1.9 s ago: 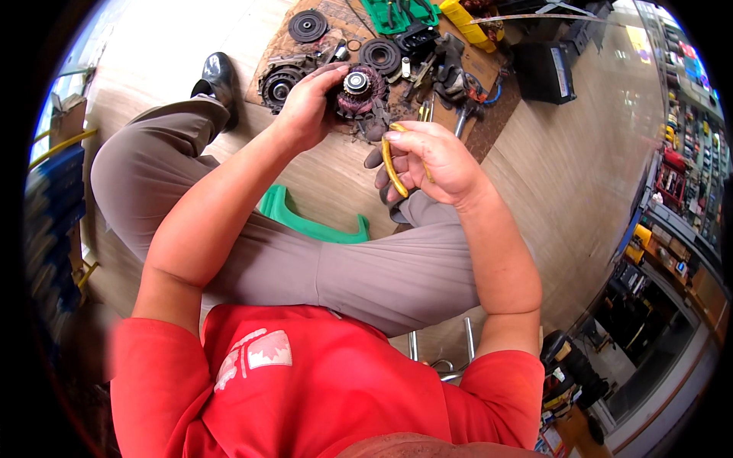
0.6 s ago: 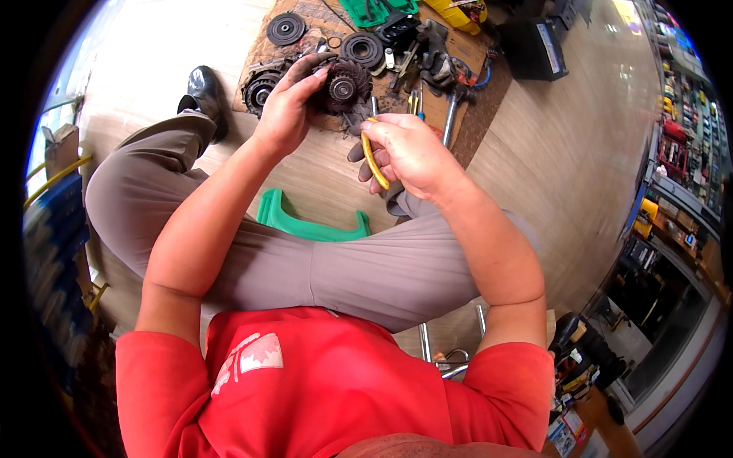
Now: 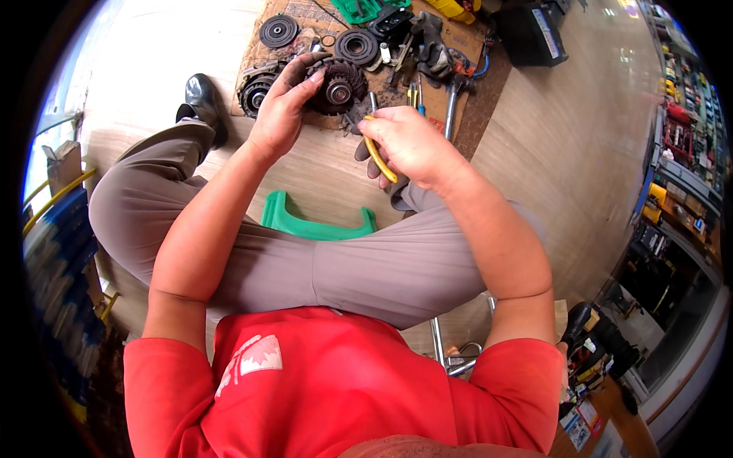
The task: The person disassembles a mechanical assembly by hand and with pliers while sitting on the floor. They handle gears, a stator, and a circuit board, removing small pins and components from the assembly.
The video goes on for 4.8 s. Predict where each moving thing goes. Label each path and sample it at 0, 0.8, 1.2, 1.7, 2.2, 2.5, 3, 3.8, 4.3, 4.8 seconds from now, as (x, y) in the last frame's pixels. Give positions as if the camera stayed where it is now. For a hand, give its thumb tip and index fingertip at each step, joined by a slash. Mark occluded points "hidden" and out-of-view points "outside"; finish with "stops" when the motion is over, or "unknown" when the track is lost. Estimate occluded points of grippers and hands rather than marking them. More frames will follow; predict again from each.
motor armature with copper windings: (337, 87) (320, 79) (326, 83) (336, 87) (339, 87) (325, 80) (320, 80) (331, 89) (322, 83) (337, 103)
yellow-handled pliers: (371, 140) (352, 133) (354, 134) (363, 142) (365, 145) (358, 125) (396, 94) (385, 85) (392, 68) (384, 85)
left hand: (316, 72)/(325, 56) (296, 67)/(311, 53) (302, 67)/(313, 53) (315, 73)/(320, 54) (318, 74)/(322, 55) (303, 67)/(315, 51) (298, 66)/(310, 55) (307, 71)/(325, 61) (295, 70)/(325, 62) (297, 73)/(341, 68)
right hand: (360, 123)/(361, 138) (349, 118)/(342, 129) (349, 117)/(342, 132) (354, 124)/(350, 137) (354, 123)/(354, 141) (350, 110)/(351, 129) (382, 101)/(391, 86) (368, 80)/(381, 73) (370, 71)/(378, 74) (358, 83)/(370, 82)

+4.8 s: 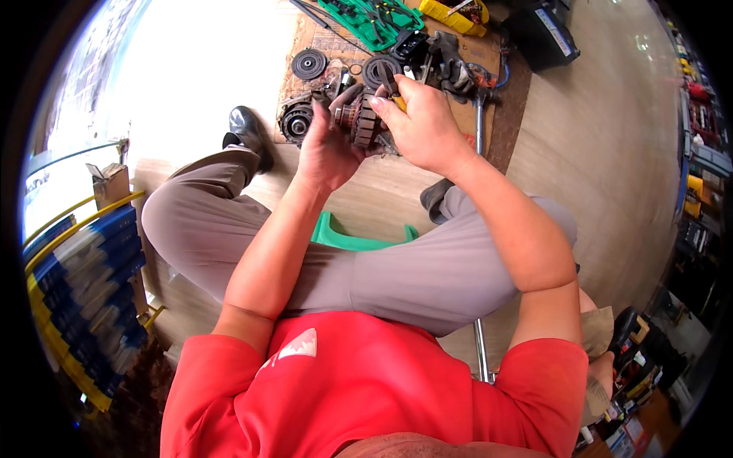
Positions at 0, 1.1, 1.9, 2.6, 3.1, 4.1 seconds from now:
motor armature with copper windings: (361, 120) (366, 146) (370, 143) (367, 136) (374, 146) (387, 133)
yellow-handled pliers: (397, 100) (405, 114) (382, 124) (380, 127) (388, 123) (432, 104)
left hand: (324, 97)/(362, 90) (352, 112)/(392, 120) (359, 114)/(376, 119) (365, 116)/(366, 109) (361, 122)/(377, 113) (369, 115)/(381, 103)
right hand: (375, 100)/(386, 98) (381, 118)/(385, 106) (375, 128)/(377, 119) (378, 133)/(377, 124) (372, 137)/(382, 126) (404, 111)/(411, 107)

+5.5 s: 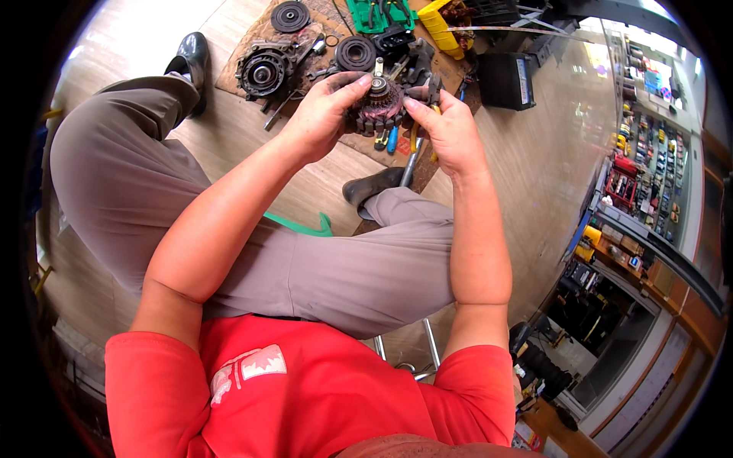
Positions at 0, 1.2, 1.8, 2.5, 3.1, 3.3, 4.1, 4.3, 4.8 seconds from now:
yellow-handled pliers: (434, 109) (426, 114) (428, 114) (434, 130) (431, 124) (432, 122) (435, 118) (432, 117) (422, 123)
left hand: (366, 77)/(376, 79) (368, 79)/(390, 101) (357, 77)/(396, 109) (352, 81)/(394, 124) (351, 80)/(395, 124) (353, 80)/(397, 121) (365, 76)/(394, 89) (369, 78)/(387, 79) (374, 85)/(376, 70)
right hand: (408, 101)/(407, 93) (407, 98)/(401, 98) (410, 102)/(403, 97) (419, 123)/(406, 100) (415, 117)/(403, 105) (413, 118)/(403, 105) (407, 113)/(406, 95) stops

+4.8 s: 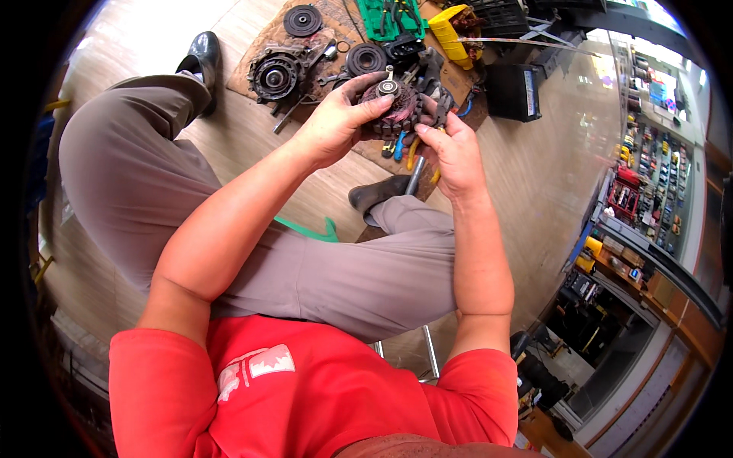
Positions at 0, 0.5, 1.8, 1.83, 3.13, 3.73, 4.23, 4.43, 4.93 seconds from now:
motor armature with copper windings: (393, 108) (385, 100) (364, 133) (365, 134) (353, 141) (363, 136) (365, 147) (365, 146) (363, 124)
yellow-handled pliers: (433, 135) (440, 143) (409, 128) (410, 129) (371, 138) (404, 140) hidden hidden hidden
left hand: (388, 96)/(390, 80) (376, 86)/(387, 77) (373, 96)/(370, 118) (374, 96)/(370, 119) (371, 108)/(361, 127) (374, 103)/(369, 122) (383, 110)/(366, 135) (385, 110)/(366, 137) (367, 94)/(352, 116)
right hand: (419, 126)/(415, 100) (435, 131)/(430, 108) (417, 140)/(409, 127) (416, 141)/(409, 130) (404, 153)/(402, 148) (404, 144)/(405, 136) (391, 148)/(389, 146) (389, 148)/(392, 150) (370, 170)/(372, 170)

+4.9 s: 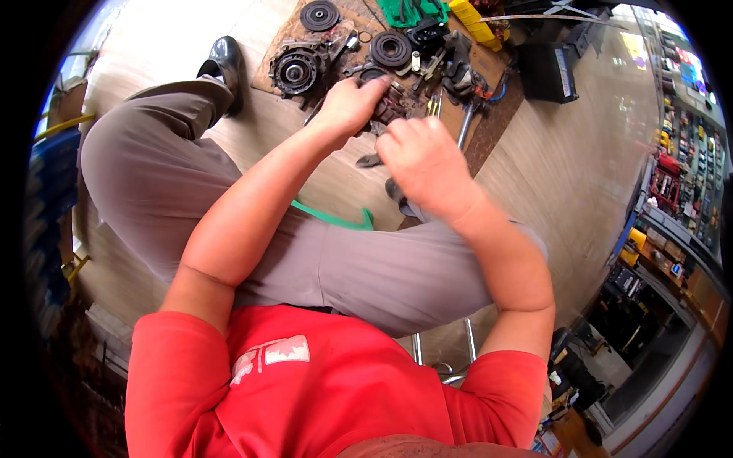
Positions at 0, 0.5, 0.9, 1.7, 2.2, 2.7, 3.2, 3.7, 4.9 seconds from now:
motor armature with copper windings: (387, 110) (362, 70) (337, 60) (346, 63) (382, 87) (367, 67) (337, 46) (376, 69) (333, 46)
left hand: (386, 79)/(376, 103) (341, 50)/(363, 58) (316, 49)/(346, 51) (325, 47)/(352, 48) (367, 67)/(385, 54) (345, 53)/(359, 50) (313, 40)/(346, 27) (350, 45)/(377, 44) (301, 31)/(346, 28)
right hand: (393, 155)/(396, 155) (457, 121)/(454, 120) (457, 93)/(467, 91) (460, 57)/(464, 55) (414, 113)/(415, 98) (401, 130)/(399, 129) (448, 117)/(447, 114) (445, 115)/(468, 73) (460, 115)/(464, 117)

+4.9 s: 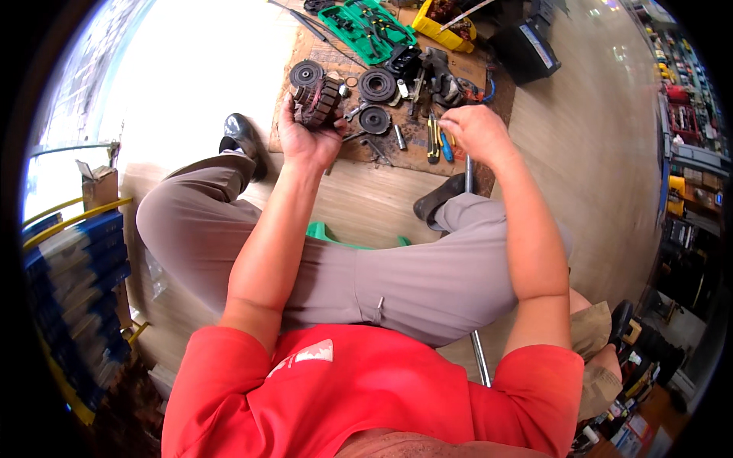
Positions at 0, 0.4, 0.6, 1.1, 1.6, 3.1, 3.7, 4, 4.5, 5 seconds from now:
motor armature with copper windings: (317, 102) (305, 104) (318, 108) (337, 109) (303, 109) (389, 76) (364, 53) (360, 48) (347, 52) (318, 59)
left hand: (288, 97)/(321, 84) (277, 100)/(310, 88) (288, 99)/(323, 90) (307, 99)/(334, 90) (273, 98)/(303, 91) (377, 54)/(384, 59) (356, 45)/(366, 40) (346, 38)/(360, 34) (318, 32)/(354, 34) (304, 42)/(323, 45)
right hand: (441, 123)/(447, 124) (483, 104)/(485, 102) (479, 118)/(481, 96) (486, 111)/(490, 106) (502, 116)/(516, 128) (422, 91)/(420, 88) (416, 119)/(412, 115) (397, 129)/(393, 127) (448, 82)/(447, 81) (531, 85)/(529, 79)

